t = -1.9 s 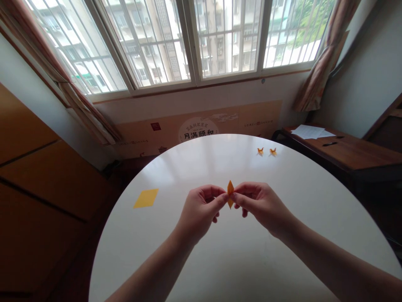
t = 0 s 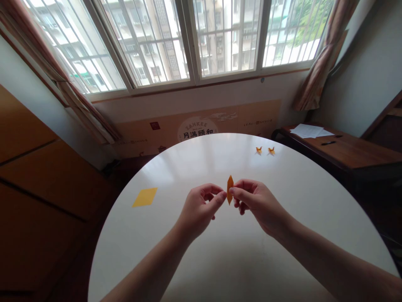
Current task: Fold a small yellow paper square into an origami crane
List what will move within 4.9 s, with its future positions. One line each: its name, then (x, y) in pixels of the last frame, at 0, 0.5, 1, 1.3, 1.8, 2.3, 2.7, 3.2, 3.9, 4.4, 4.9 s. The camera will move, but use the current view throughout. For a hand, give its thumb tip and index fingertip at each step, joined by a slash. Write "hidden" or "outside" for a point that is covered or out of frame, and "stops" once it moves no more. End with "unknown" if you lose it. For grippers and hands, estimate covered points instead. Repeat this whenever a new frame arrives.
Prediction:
folded yellow origami paper: (230, 190) (228, 188) (228, 188) (227, 188) (227, 190) (228, 190) (227, 194) (224, 199) (226, 197) (224, 196) (222, 193)
left hand: (227, 193)/(225, 198) (226, 196)/(226, 200) (222, 196)/(224, 199) (220, 197)/(224, 199) (229, 197)/(228, 202) (227, 196)/(228, 202) (226, 192)/(226, 195) (225, 195)/(223, 200) (222, 188)/(223, 197) (224, 194)/(223, 200) (224, 191)/(222, 197)
right hand: (228, 190)/(231, 197) (226, 190)/(225, 196) (226, 191)/(227, 197) (225, 191)/(227, 197) (226, 193)/(226, 197) (227, 194)/(226, 199) (226, 196)/(225, 201) (225, 204)/(224, 207) (226, 197)/(230, 203) (222, 196)/(226, 202) (223, 195)/(222, 196)

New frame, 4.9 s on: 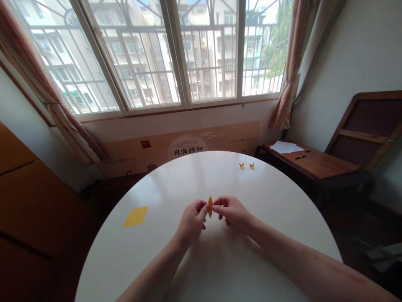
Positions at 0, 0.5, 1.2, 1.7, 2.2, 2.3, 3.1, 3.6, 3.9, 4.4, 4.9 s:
left hand: (212, 204)/(211, 211) (215, 209)/(214, 213) (214, 209)/(213, 214) (213, 209)/(213, 213) (211, 208)/(212, 213) (209, 207)/(209, 212) (205, 211)/(207, 215) (207, 214)/(210, 216) (206, 210)/(208, 212) stops

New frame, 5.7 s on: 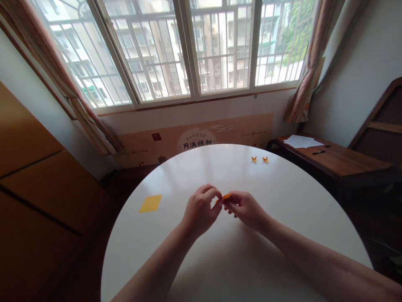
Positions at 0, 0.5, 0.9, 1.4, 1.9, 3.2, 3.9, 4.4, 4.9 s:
left hand: (218, 201)/(222, 202) (222, 196)/(221, 200) (226, 194)/(223, 201) (227, 195)/(224, 202) (227, 196)/(224, 203) (225, 203)/(227, 202) (225, 204)/(227, 204) (227, 201)/(229, 207) (225, 196)/(225, 204)
right hand: (223, 202)/(222, 207) (224, 199)/(221, 205) (225, 195)/(223, 205) (226, 193)/(225, 205) (227, 192)/(225, 206) (230, 204)/(222, 186) (229, 204)/(221, 187) (229, 202)/(223, 185) (224, 200)/(223, 186)

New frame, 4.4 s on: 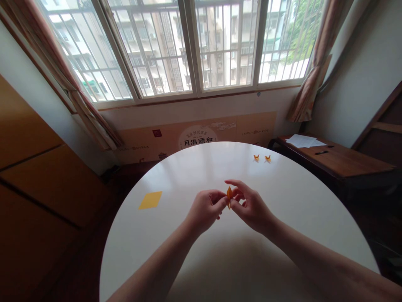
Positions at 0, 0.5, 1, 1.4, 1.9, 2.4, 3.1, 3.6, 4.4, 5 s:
folded yellow origami paper: (229, 197) (227, 194) (222, 190) (225, 189) (226, 190) (226, 191) stops
left hand: (229, 200)/(231, 206) (227, 194)/(227, 202) (225, 186)/(223, 196) (226, 190)/(226, 198) (226, 192)/(226, 198) (225, 192)/(226, 197) (226, 192)/(226, 198) (230, 193)/(229, 197) (224, 193)/(226, 192) (226, 193)/(221, 192)
right hand: (231, 201)/(225, 184) (226, 199)/(225, 185) (228, 197)/(225, 195) (225, 198)/(224, 196) (227, 194)/(226, 195) (227, 193)/(224, 191) (225, 195)/(225, 197) (227, 196)/(228, 199) (229, 196)/(225, 195) (226, 194)/(225, 194)

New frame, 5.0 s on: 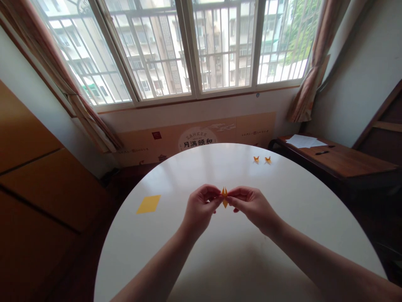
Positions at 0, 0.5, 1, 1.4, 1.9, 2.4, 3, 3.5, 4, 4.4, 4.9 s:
folded yellow origami paper: (225, 198) (226, 197) (225, 198) (226, 199) (228, 199) (230, 202) (231, 204) (231, 204) (230, 203) (229, 204) (226, 198)
left hand: (225, 197)/(220, 195) (227, 195)/(226, 199) (226, 196)/(226, 199) (227, 195)/(226, 201) (227, 201)/(229, 202) (230, 205)/(232, 201) (229, 206)/(231, 204) (230, 208)/(230, 205) (226, 210)/(230, 206) (228, 206)/(229, 207) (230, 197)/(226, 200)
right hand: (225, 198)/(224, 198) (225, 197)/(226, 198) (225, 199)/(223, 199) (226, 197)/(225, 201) (229, 197)/(230, 202) stops

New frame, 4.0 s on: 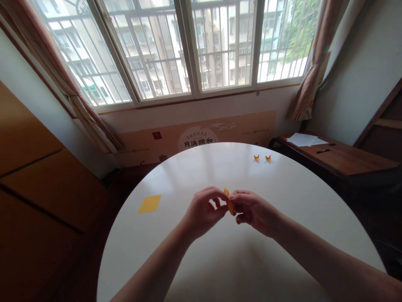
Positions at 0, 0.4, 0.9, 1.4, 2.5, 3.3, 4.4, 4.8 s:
folded yellow origami paper: (229, 202) (229, 202) (225, 197) (224, 196) (225, 198) (229, 191) (228, 195) (228, 195)
left hand: (226, 208)/(229, 205) (228, 205)/(229, 206) (229, 196)/(226, 199) (226, 196)/(221, 197) (229, 195)/(226, 201) (228, 197)/(230, 194) (224, 197)/(227, 195) (228, 197)/(227, 194)
right hand: (229, 198)/(231, 203) (228, 199)/(231, 204) (227, 198)/(232, 202) (225, 197)/(226, 202) (226, 198)/(226, 202) (226, 198)/(228, 199) (230, 200)/(226, 197) (229, 200)/(226, 194)

